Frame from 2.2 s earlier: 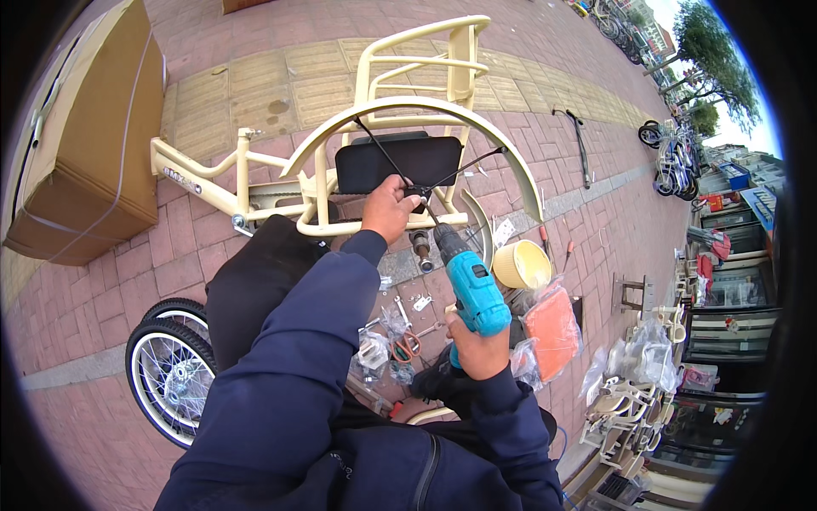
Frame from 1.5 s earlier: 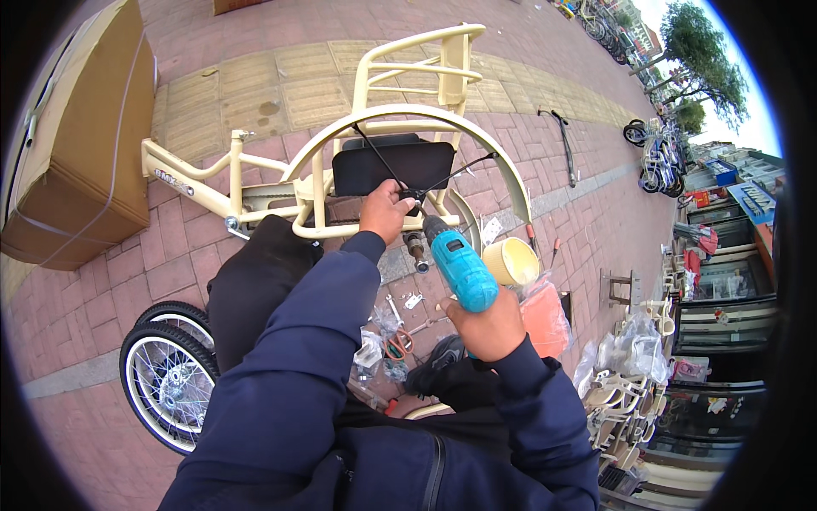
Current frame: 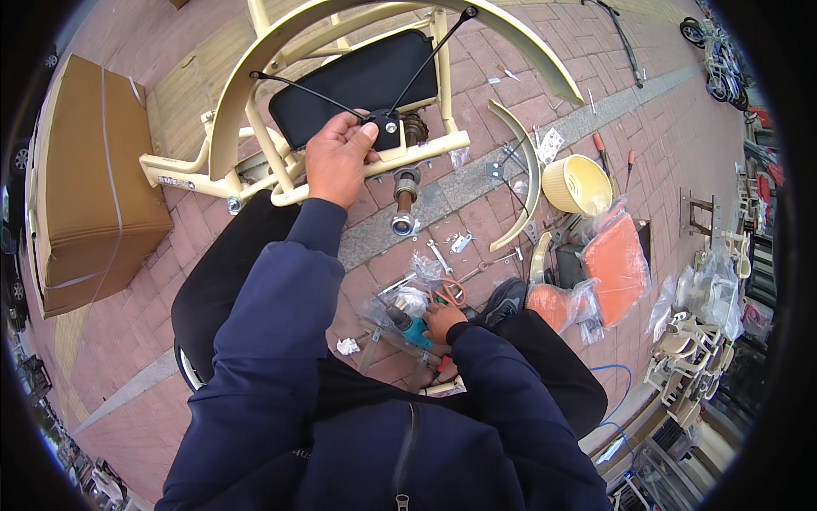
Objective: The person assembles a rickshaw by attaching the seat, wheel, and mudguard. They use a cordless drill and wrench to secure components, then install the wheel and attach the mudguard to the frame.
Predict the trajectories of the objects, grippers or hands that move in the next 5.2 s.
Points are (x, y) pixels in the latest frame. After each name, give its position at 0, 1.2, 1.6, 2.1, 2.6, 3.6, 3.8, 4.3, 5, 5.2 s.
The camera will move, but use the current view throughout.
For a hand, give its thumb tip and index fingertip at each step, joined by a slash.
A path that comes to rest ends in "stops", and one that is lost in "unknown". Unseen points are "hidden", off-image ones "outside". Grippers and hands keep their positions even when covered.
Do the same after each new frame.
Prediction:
cream mudguard with black stays: (351, 4) (390, 12) (363, 16) (362, 24) (358, 31) (348, 4) (348, 4) (374, 19) (386, 29) (387, 27)
small silver bolt: hidden hidden (423, 270) (404, 163) (401, 143) (397, 136) (393, 130) (404, 138) (397, 146) (395, 144)
left hand: (371, 127)/(371, 120) (378, 147)/(374, 137) (374, 142)/(386, 133) (388, 125)/(398, 140) (395, 125)/(406, 135) (384, 132)/(388, 130) (393, 132)/(397, 132) (387, 127)/(393, 133) (387, 134)/(393, 135) (387, 136)/(394, 134)
right hand: (425, 324)/(427, 315) (374, 263)/(382, 258) (423, 269)/(419, 271) (408, 149)/(408, 144) (401, 141)/(413, 144) (404, 129)/(409, 120) (397, 130)/(397, 118) (406, 134)/(433, 119) (401, 143)/(431, 135) (401, 142)/(430, 134)

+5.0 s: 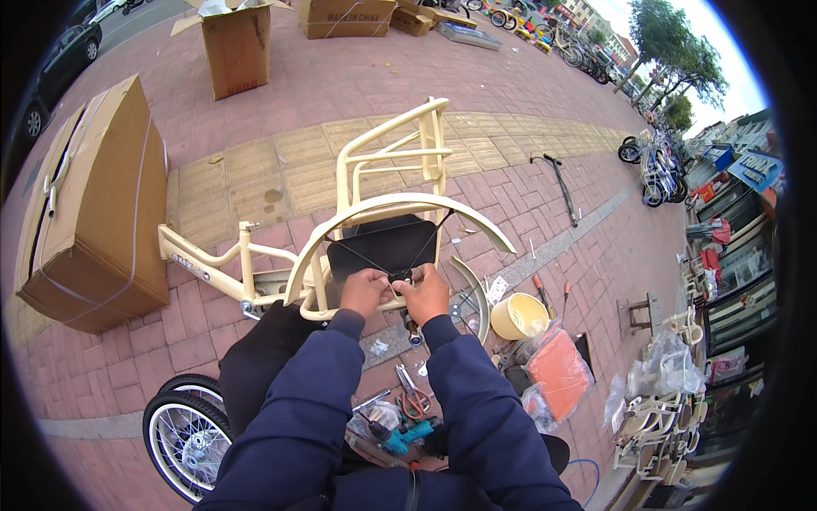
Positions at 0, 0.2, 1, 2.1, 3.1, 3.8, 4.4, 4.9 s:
cream mudguard with black stays: (398, 202) (399, 201) (399, 203) (395, 203) (391, 197) (382, 187) stops
small silver bolt: (392, 286) (390, 285) (391, 285) (393, 283) (397, 280) (394, 269) stops
right hand: (396, 284)/(417, 280) (396, 283)/(416, 279) (397, 287)/(415, 282) (397, 285)/(418, 281) (401, 279)/(418, 274) (412, 400)/(420, 394) (395, 436)/(397, 429) (403, 431)/(405, 432)

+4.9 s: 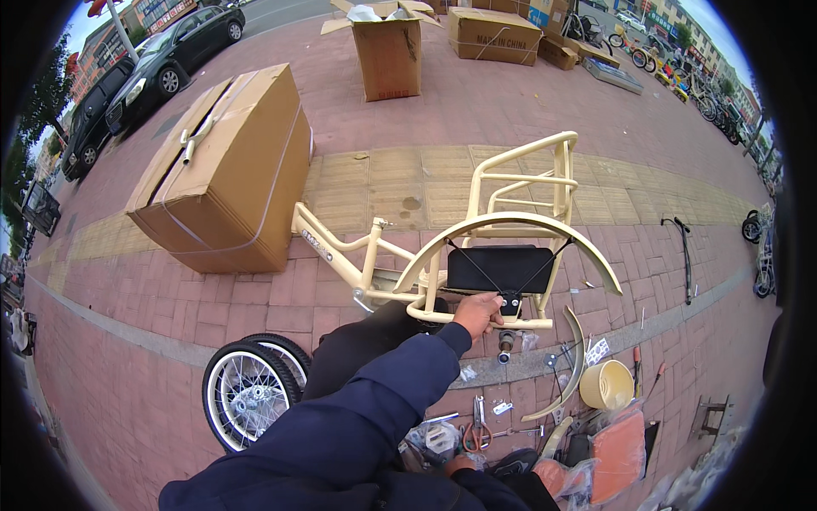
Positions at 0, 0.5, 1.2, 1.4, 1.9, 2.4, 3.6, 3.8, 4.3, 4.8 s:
teal cordless drill: (434, 470) (442, 470) (516, 426) (476, 400) (468, 382) (457, 376) (455, 373) (454, 375) (456, 384) (549, 426)
cream mudguard with black stays: (511, 218) (515, 219) (520, 225) (519, 225) (518, 228) (518, 236) (521, 245) (521, 248) (521, 251) (519, 220)
small silver bolt: (503, 303) (507, 299) (509, 309) (511, 311) (511, 313) (510, 318) (511, 323) (510, 326) (509, 327) hidden
left hand: (500, 297)/(504, 300) (503, 296)/(506, 294) (504, 305)/(504, 300) (505, 306)/(506, 301) (506, 309)/(509, 304) (505, 313)/(508, 307) (505, 317)/(509, 316) (504, 318)/(507, 323) (504, 318)/(508, 323) (508, 304)/(500, 312)
right hand: (451, 460)/(453, 462) (456, 471)/(459, 469) (514, 454)/(528, 437) (498, 432)/(502, 423) (493, 420)/(497, 413) (483, 418)/(484, 417) (480, 413)/(482, 422) (476, 417)/(480, 421) (472, 422)/(479, 423) (527, 445)/(534, 446)

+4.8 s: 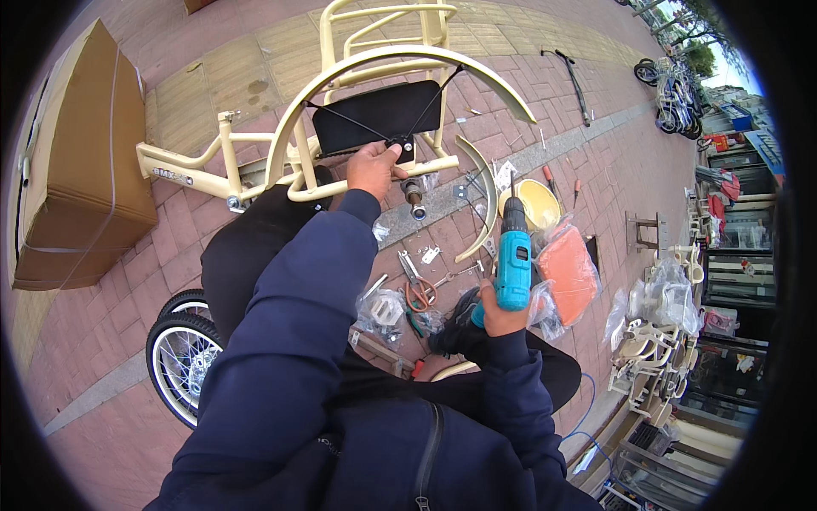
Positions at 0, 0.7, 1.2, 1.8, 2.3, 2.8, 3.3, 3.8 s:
teal cordless drill: (513, 263) (425, 299) (420, 298) (427, 294) (422, 293) (421, 295) (382, 270) (360, 261)
cream mudguard with black stays: (386, 54) (345, 47) (347, 44) (393, 41) (394, 41) (395, 41) (387, 37) (365, 37)
left hand: (399, 144)/(393, 157) (391, 141)/(385, 136) (383, 143)/(380, 140) (380, 147)/(377, 142) unknown
right hand: (481, 288)/(488, 287) (428, 314)/(430, 307) (411, 327)/(421, 310) (401, 320)/(418, 309) (396, 319)/(412, 308) (397, 318)/(412, 308) (364, 304)/(371, 289) (408, 325)/(409, 325)

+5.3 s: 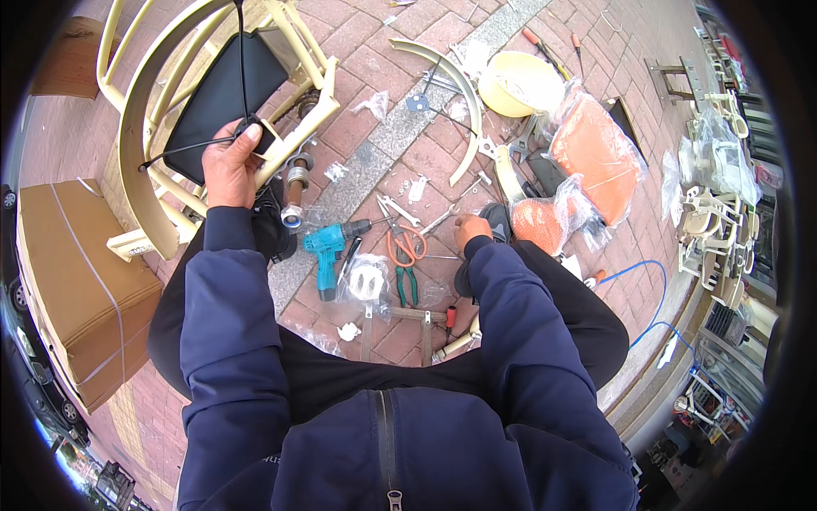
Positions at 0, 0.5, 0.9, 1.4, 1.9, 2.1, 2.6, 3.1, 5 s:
cream mudguard with black stays: (172, 32) (216, 35) (213, 45) stops
silver wrench: (402, 212) (383, 201) (413, 182) (235, 128) (244, 125) (246, 127) (229, 174) (237, 129) (225, 150)
left hand: (253, 129)/(255, 121) (260, 142)/(263, 135) (272, 129)/(285, 124) (285, 114)/(295, 115) (293, 116)/(299, 114) (284, 115)/(294, 115) (281, 114)/(291, 115) (281, 114)/(293, 114) (289, 115)/(294, 113)
right hand: (455, 227)/(453, 224) (406, 219)/(412, 216) (443, 170)/(446, 170) (330, 69)/(334, 64) (344, 75)/(362, 70) (345, 79)/(364, 71) (360, 133)/(362, 136) (336, 75)/(356, 71) (357, 103)/(366, 107)

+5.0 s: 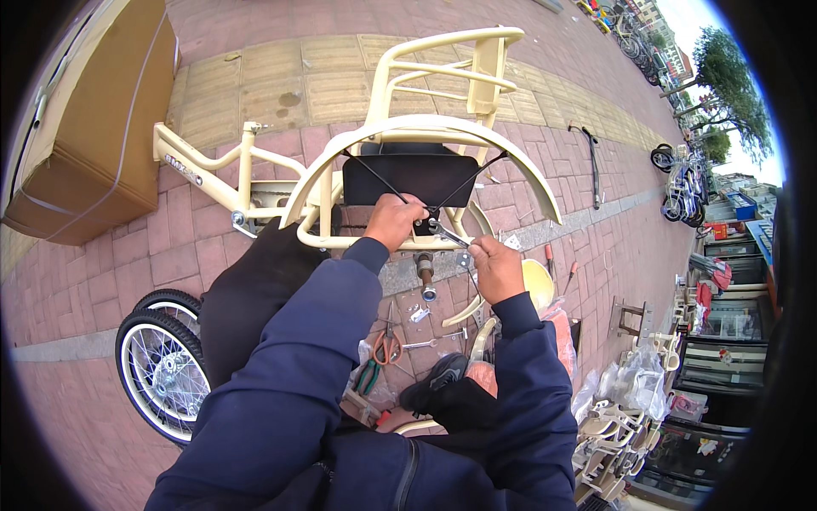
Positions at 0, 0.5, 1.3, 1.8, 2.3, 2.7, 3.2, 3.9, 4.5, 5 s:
silver wrench: (454, 236) (450, 213) (461, 227) (445, 226) (443, 224) (436, 231) (439, 217) (439, 233) (443, 212) (435, 205)
left hand: (422, 217)/(423, 217) (420, 216)/(422, 216) (426, 215)/(424, 217) (424, 229)/(415, 224) (422, 234)/(419, 227) (415, 227)/(414, 220) (411, 222)/(410, 215) (408, 213)/(410, 215) (406, 210)/(410, 215) (409, 204)/(407, 203)
right hand: (472, 250)/(473, 255) (468, 205)/(478, 207) (477, 241)/(479, 246) (462, 230)/(461, 234) (459, 217)/(461, 226) (462, 223)/(452, 227) (464, 204)/(456, 209) (471, 228)/(456, 230) (469, 195)/(460, 205) (469, 219)/(456, 224)

